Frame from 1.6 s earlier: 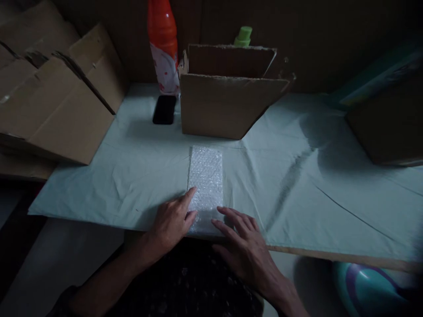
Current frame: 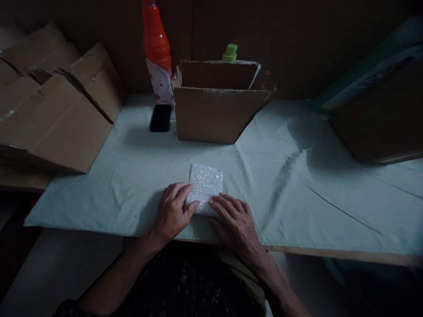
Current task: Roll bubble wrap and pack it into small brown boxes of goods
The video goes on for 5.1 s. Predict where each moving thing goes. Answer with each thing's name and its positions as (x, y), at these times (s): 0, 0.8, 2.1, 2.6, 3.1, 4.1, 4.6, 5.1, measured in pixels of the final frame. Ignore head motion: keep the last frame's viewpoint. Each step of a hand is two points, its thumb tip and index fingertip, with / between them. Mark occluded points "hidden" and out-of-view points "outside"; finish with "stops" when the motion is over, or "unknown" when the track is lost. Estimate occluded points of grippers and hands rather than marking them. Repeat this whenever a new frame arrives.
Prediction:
bubble wrap strip: (205, 191) (205, 194) (254, 223) (342, 158) (348, 153) (360, 143) stops
brown box with red bag: (215, 106) (215, 106) (225, 108) (239, 179) (215, 183) (212, 142) (267, 182) (297, 187)
left hand: (195, 200)/(195, 186) (187, 205)/(179, 185) (201, 106)/(208, 108) (205, 217)/(223, 211) (196, 223)/(214, 223) (184, 176)/(175, 155) (222, 256)/(231, 234) (237, 246)/(241, 208)
right hand: (215, 215)/(208, 203) (214, 205)/(211, 196) (265, 214)/(259, 204) (389, 163)/(406, 141) (241, 167)/(246, 171) (253, 181)/(255, 161) (302, 185)/(305, 166) (306, 230)/(295, 233)

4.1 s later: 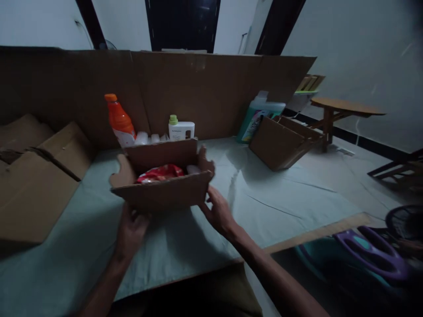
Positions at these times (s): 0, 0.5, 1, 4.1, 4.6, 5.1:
brown box with red bag: (165, 179) (209, 203) (227, 201) (338, 195) (326, 183) (326, 183)
left hand: (148, 210)/(139, 195) (196, 284)/(198, 256) (206, 267)/(200, 227) (285, 232)/(287, 219) (291, 254)/(285, 234) unknown
right hand: (201, 201)/(198, 186) (232, 196)/(232, 182) (244, 229)/(242, 235) (335, 211)/(388, 203) (336, 233)/(340, 226) (173, 218)/(166, 209)

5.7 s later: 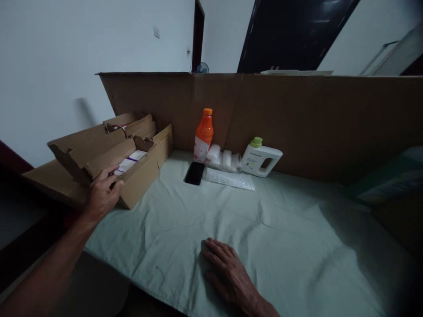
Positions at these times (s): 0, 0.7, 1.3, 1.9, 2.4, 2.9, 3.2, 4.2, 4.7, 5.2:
brown box with white tissue packs: (127, 172) (168, 212) (240, 210) (243, 207) (232, 205) (234, 205) (232, 204) (228, 199) stops
bubble wrap sheet: (229, 180) (229, 180) hidden hidden (298, 249) (300, 288) (233, 272) (215, 263) stops
left hand: (124, 181)/(125, 183) (147, 238)/(144, 220) (210, 229)/(200, 195) (209, 226)/(200, 199) (204, 225)/(196, 204) (203, 224)/(197, 205) (202, 223)/(198, 205) (196, 223)/(199, 203) stops
right hand: (211, 271)/(201, 256) (216, 263)/(221, 227) (261, 262)/(267, 236) unknown

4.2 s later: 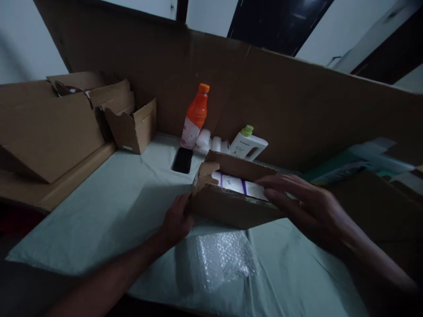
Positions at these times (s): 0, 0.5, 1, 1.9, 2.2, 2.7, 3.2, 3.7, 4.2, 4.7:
brown box with white tissue packs: (235, 194) (233, 193) (233, 193) (248, 194) stops
bubble wrap sheet: (221, 258) (221, 258) (221, 258) (229, 273) (224, 258) (211, 249) (214, 251) (231, 264) (265, 162) (244, 176)
left hand: (190, 215)/(193, 194) (191, 216)/(194, 194) (190, 214)/(193, 196) (208, 262)/(200, 264) (192, 231)/(194, 212) (200, 263)/(204, 234) (177, 238)/(174, 233) (197, 259)/(208, 248) (225, 161)/(225, 160) unknown

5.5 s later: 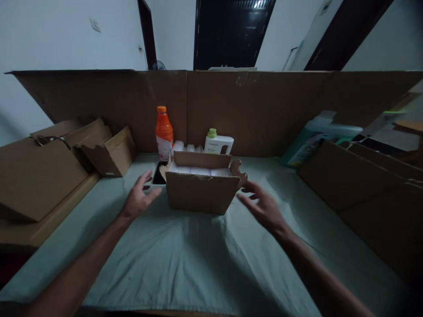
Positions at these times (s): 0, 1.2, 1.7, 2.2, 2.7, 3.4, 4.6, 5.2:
brown box with white tissue packs: (202, 185) (257, 208) (310, 217) (333, 187) (339, 184) (344, 182) (305, 175) (305, 175)
left hand: (157, 185)/(152, 170) (222, 216)/(214, 199) (255, 205)/(252, 194) (291, 216)/(288, 194) (314, 216)/(299, 190) (310, 217)/(305, 196) (170, 242)/(177, 240) (139, 195)/(140, 185)
right hand: (243, 188)/(241, 183) (281, 244)/(289, 243) (311, 258)/(343, 238) unknown

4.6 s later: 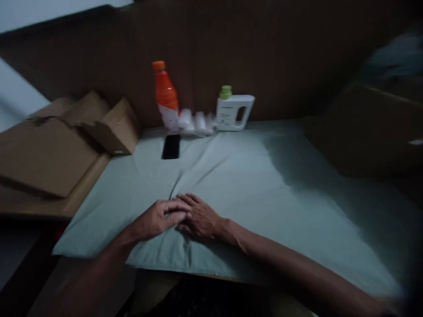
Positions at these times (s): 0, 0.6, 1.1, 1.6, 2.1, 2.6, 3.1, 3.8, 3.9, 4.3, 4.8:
brown box with red snack packets: (116, 129) (116, 129) (117, 129) (124, 181) (195, 171) (222, 161) (224, 162) (213, 160) (208, 161) (207, 157) (217, 140)
small bubble wrap roll: (211, 122) (211, 122) (211, 122) (211, 122) (211, 122) (211, 122) (208, 120) (239, 148) (247, 154) stops
left hand: (184, 213)/(192, 211) (148, 169)/(148, 159) (105, 133)/(107, 134) (83, 210)/(66, 198) (163, 208)/(160, 188) (188, 192)/(182, 169) (187, 185)/(177, 164) (184, 187)/(177, 170) (183, 186)/(178, 172) (178, 181)/(175, 172) (185, 185)/(178, 161)
right hand: (177, 230)/(170, 209) (165, 248)/(153, 233) (168, 243)/(156, 232) (164, 195)/(161, 176) (216, 185)/(216, 181) (245, 177)/(247, 180) (204, 118)/(202, 122) (266, 168)/(257, 166) (269, 182)/(263, 181) (229, 171)/(231, 164) (229, 164)/(231, 161)

